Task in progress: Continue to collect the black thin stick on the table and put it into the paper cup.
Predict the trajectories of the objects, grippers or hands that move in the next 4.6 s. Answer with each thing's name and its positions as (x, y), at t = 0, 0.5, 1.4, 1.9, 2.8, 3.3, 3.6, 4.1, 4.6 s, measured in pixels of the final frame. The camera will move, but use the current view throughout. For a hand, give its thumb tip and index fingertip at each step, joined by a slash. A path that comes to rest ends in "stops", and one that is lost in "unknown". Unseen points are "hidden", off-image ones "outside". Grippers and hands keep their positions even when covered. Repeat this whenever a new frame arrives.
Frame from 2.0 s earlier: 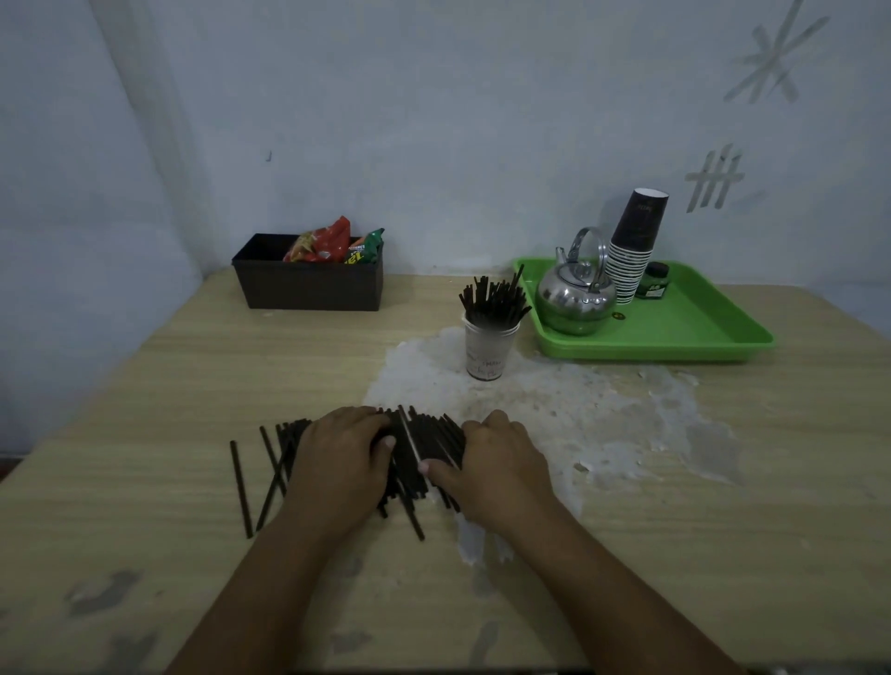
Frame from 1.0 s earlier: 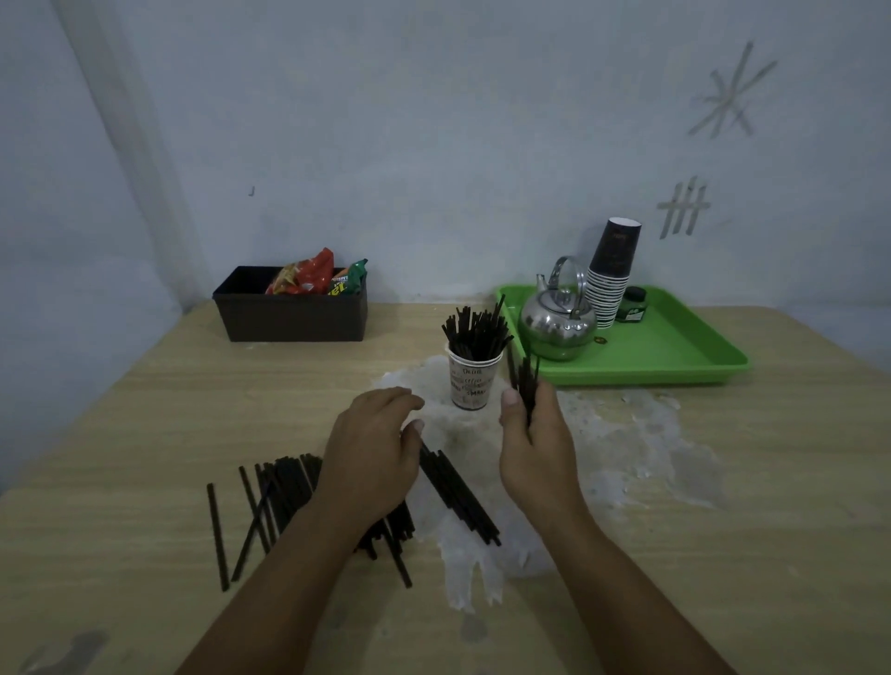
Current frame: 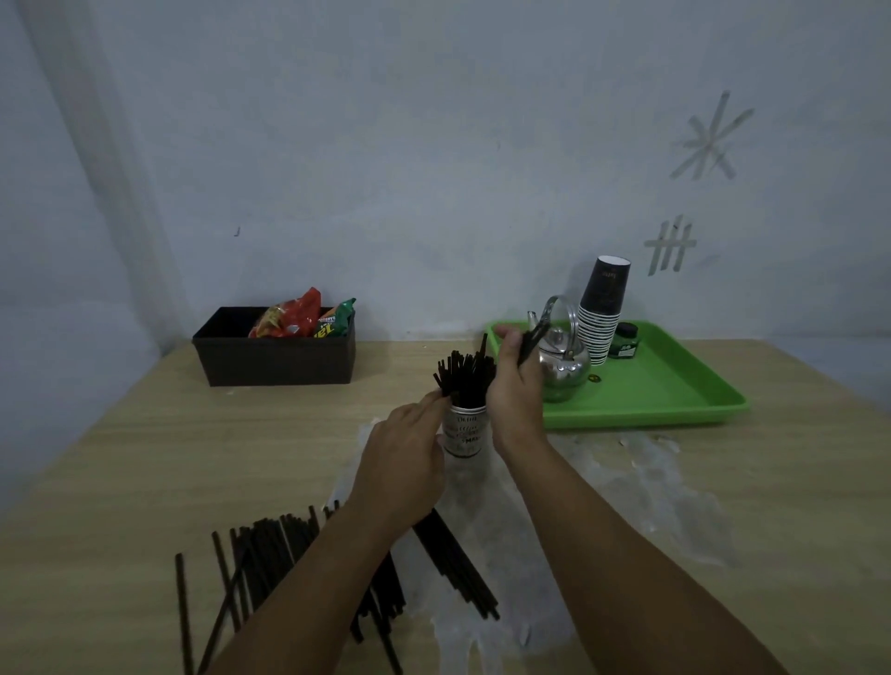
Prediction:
bunch of thin black sticks: (521, 353) (483, 377) hidden hidden hidden hidden hidden hidden hidden
bunch of thin black sticks: hidden hidden hidden hidden (370, 555) (384, 557) (418, 504) (513, 451) (517, 443)
bunch of thin black sticks: (276, 557) (276, 557) (276, 557) (276, 557) (295, 568) (300, 560) stops
left hand: (435, 443)/(453, 394) (439, 443)/(455, 390) (437, 447)/(451, 393) (405, 459)/(402, 423) (302, 579)/(306, 551) (303, 581)/(311, 554) (325, 562)/(335, 534) (430, 507)/(436, 479) (429, 515)/(438, 488)
right hand: (513, 331)/(492, 327) (506, 344)/(553, 318) (469, 362)/(474, 330) (480, 396)/(486, 369) (347, 568)/(405, 537) (389, 558)/(400, 568) (416, 515)/(426, 512) (499, 452)/(493, 442) (508, 439)/(485, 440)

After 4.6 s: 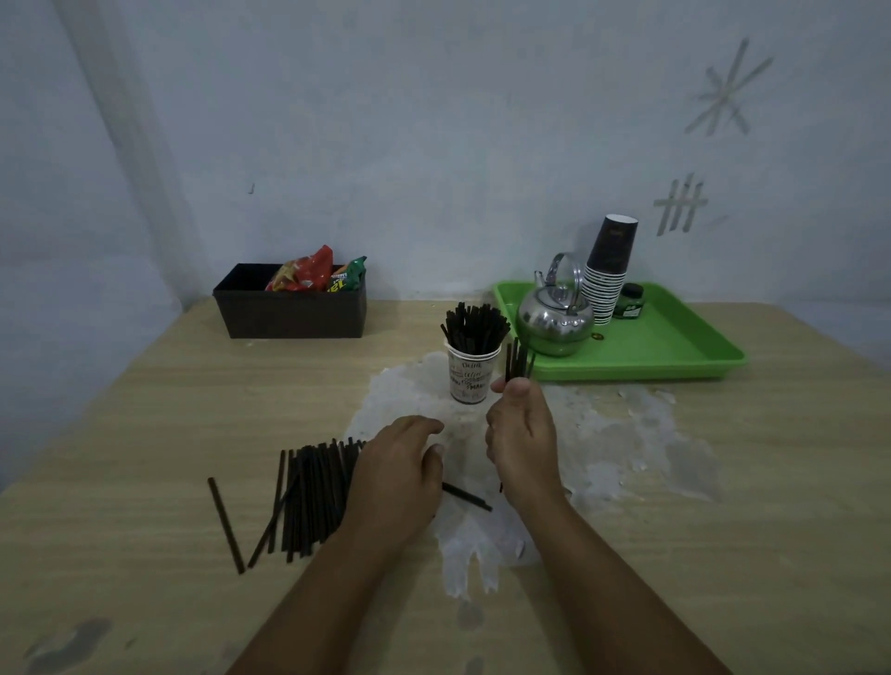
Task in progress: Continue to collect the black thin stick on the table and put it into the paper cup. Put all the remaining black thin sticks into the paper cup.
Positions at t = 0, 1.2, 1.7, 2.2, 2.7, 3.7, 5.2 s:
bunch of thin black sticks: (517, 379) (540, 386) (518, 320) (494, 325) hidden hidden hidden
bunch of thin black sticks: (320, 494) (320, 494) (320, 494) (320, 494) (320, 494) (320, 494) (327, 440)
left hand: (435, 446)/(443, 424) (430, 378)/(452, 337) (435, 379)/(458, 332) (443, 377)/(461, 329) (440, 382)/(455, 325) (239, 491)/(181, 502) (358, 421)/(343, 415)
right hand: (508, 372)/(488, 379) (531, 347)/(526, 388) (556, 272)/(526, 299) (471, 304)/(495, 304) (491, 316)/(506, 288) (407, 461)/(417, 469) (430, 451)/(428, 458)

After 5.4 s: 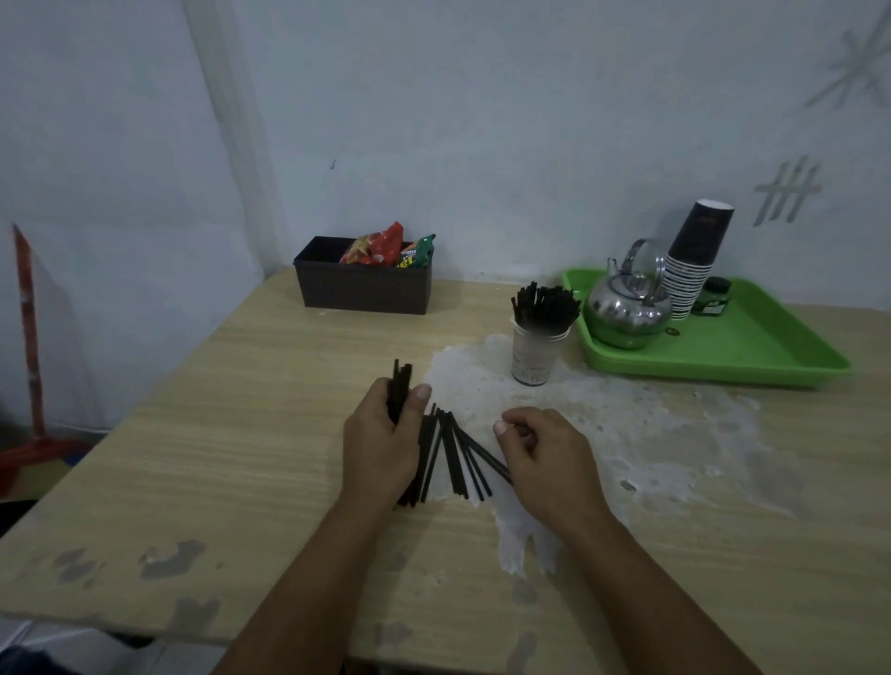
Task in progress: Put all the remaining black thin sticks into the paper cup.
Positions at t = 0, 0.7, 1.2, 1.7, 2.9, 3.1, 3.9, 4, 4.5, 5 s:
bunch of thin black sticks: (398, 401) (490, 303) (512, 270) (512, 277) (528, 304) hidden hidden hidden hidden hidden
bunch of thin black sticks: (432, 457) (432, 457) (432, 457) (432, 457) (432, 457) (432, 457) (442, 440) (440, 440) (439, 433) (397, 414)
left hand: (422, 382)/(417, 400) (501, 259)/(519, 283) (514, 234)/(535, 255) (520, 251)/(537, 269) (496, 322)/(505, 324) (477, 349)/(484, 349) (474, 450)/(427, 454) (463, 448)/(429, 459) (433, 439)/(432, 436) (403, 397)/(417, 393)
right hand: (503, 421)/(503, 415) (554, 371)/(553, 338) (560, 370)/(557, 333) (557, 367)/(557, 325) (560, 364)/(566, 329) (559, 378)/(552, 373) (518, 425)/(521, 443) (523, 423)/(523, 437) (523, 423)/(519, 434) (496, 442)/(507, 444)

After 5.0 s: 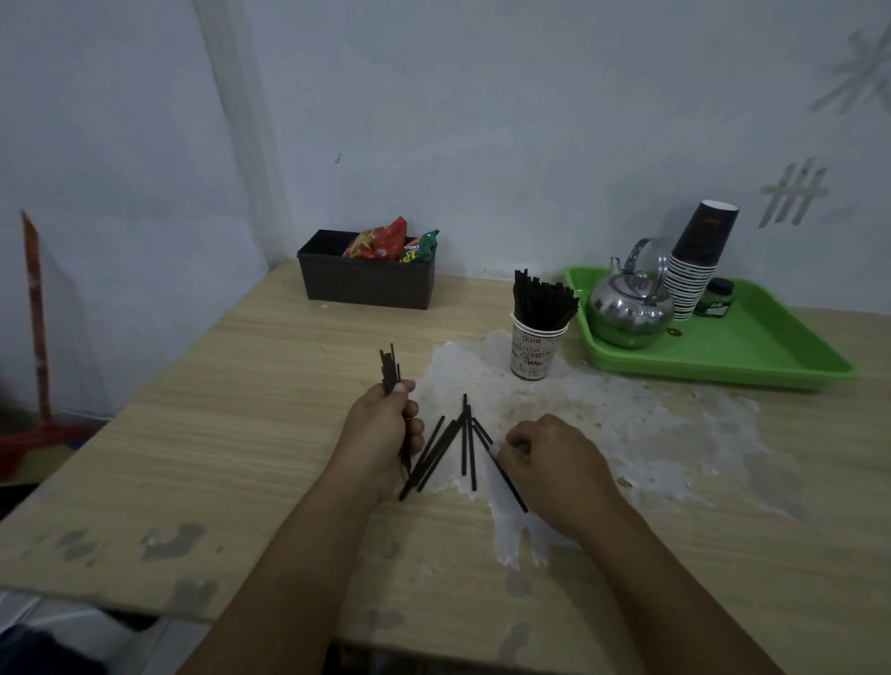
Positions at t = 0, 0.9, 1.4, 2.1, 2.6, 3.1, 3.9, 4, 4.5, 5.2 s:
bunch of thin black sticks: (397, 406) (402, 412) (407, 414) (387, 415) (381, 415) (368, 417) (352, 413) (349, 415) (347, 421) (365, 416)
left hand: (403, 390)/(417, 386) (406, 375)/(421, 385) (405, 379)/(420, 380) (384, 368)/(403, 381) (392, 388)/(399, 384) (385, 390)/(393, 384) (366, 389)/(371, 379) (362, 389)/(368, 379) (359, 391)/(364, 383) (371, 378)/(385, 386)
right hand: (494, 436)/(505, 439) (499, 416)/(502, 427) (480, 421)/(479, 427) (528, 448)/(524, 459) (443, 418)/(447, 434) (506, 455)/(499, 466) (456, 438)/(480, 431) (430, 452)/(474, 440) (466, 460)/(469, 468) (420, 426)/(422, 432)

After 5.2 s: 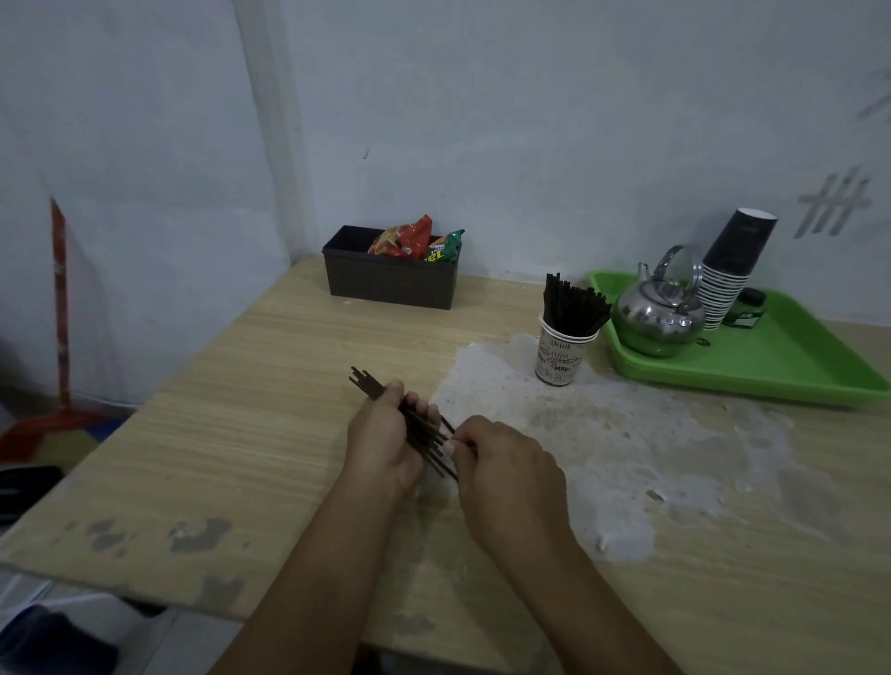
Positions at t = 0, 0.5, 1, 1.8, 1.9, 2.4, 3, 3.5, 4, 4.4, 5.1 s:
bunch of thin black sticks: (405, 419) (402, 419) (386, 416) (404, 422) (408, 421) (401, 427) (408, 428) (428, 389) (485, 389) (486, 397) (519, 302)
left hand: (399, 378)/(413, 387) (388, 384)/(404, 386) (373, 381)/(382, 384) (378, 363)/(400, 382) (384, 359)/(407, 382) (381, 370)/(396, 380) (375, 364)/(402, 381) (413, 322)/(435, 345) (524, 372)/(507, 369) (525, 376)/(509, 391) (528, 262)/(541, 278)
right hand: (452, 430)/(453, 436) (471, 451)/(452, 414) (498, 447)/(506, 441) (474, 452)/(472, 463) (462, 454)/(461, 460) (502, 453)/(503, 453) (471, 456)/(466, 469) (531, 424)/(531, 422) (574, 429)/(570, 438) (580, 424)/(578, 427) (583, 382)/(588, 337)

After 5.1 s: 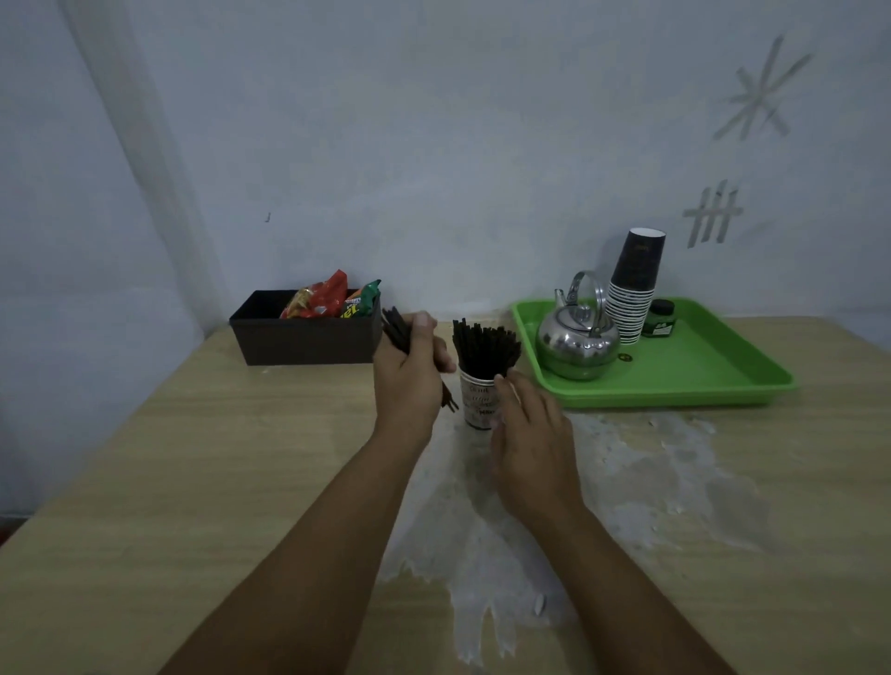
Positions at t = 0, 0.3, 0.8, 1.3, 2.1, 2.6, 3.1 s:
white printed paper cup: (482, 399) (482, 399) (482, 399) (482, 399) (482, 399) (470, 358) (454, 313)
bunch of thin black sticks: (419, 358) (441, 324) (462, 337) (486, 349) hidden hidden hidden
left hand: (421, 316)/(437, 330) (437, 283)/(458, 300) (470, 313)/(480, 302) (484, 323)/(465, 288) (432, 410)/(412, 393) (442, 410)/(419, 385) (443, 408)/(420, 381)
right hand: (503, 426)/(502, 378) (509, 428)/(500, 377) (508, 424)/(504, 366) (512, 425)/(506, 368) (477, 425)/(523, 384) (450, 374)/(482, 360) (437, 327)/(467, 322)

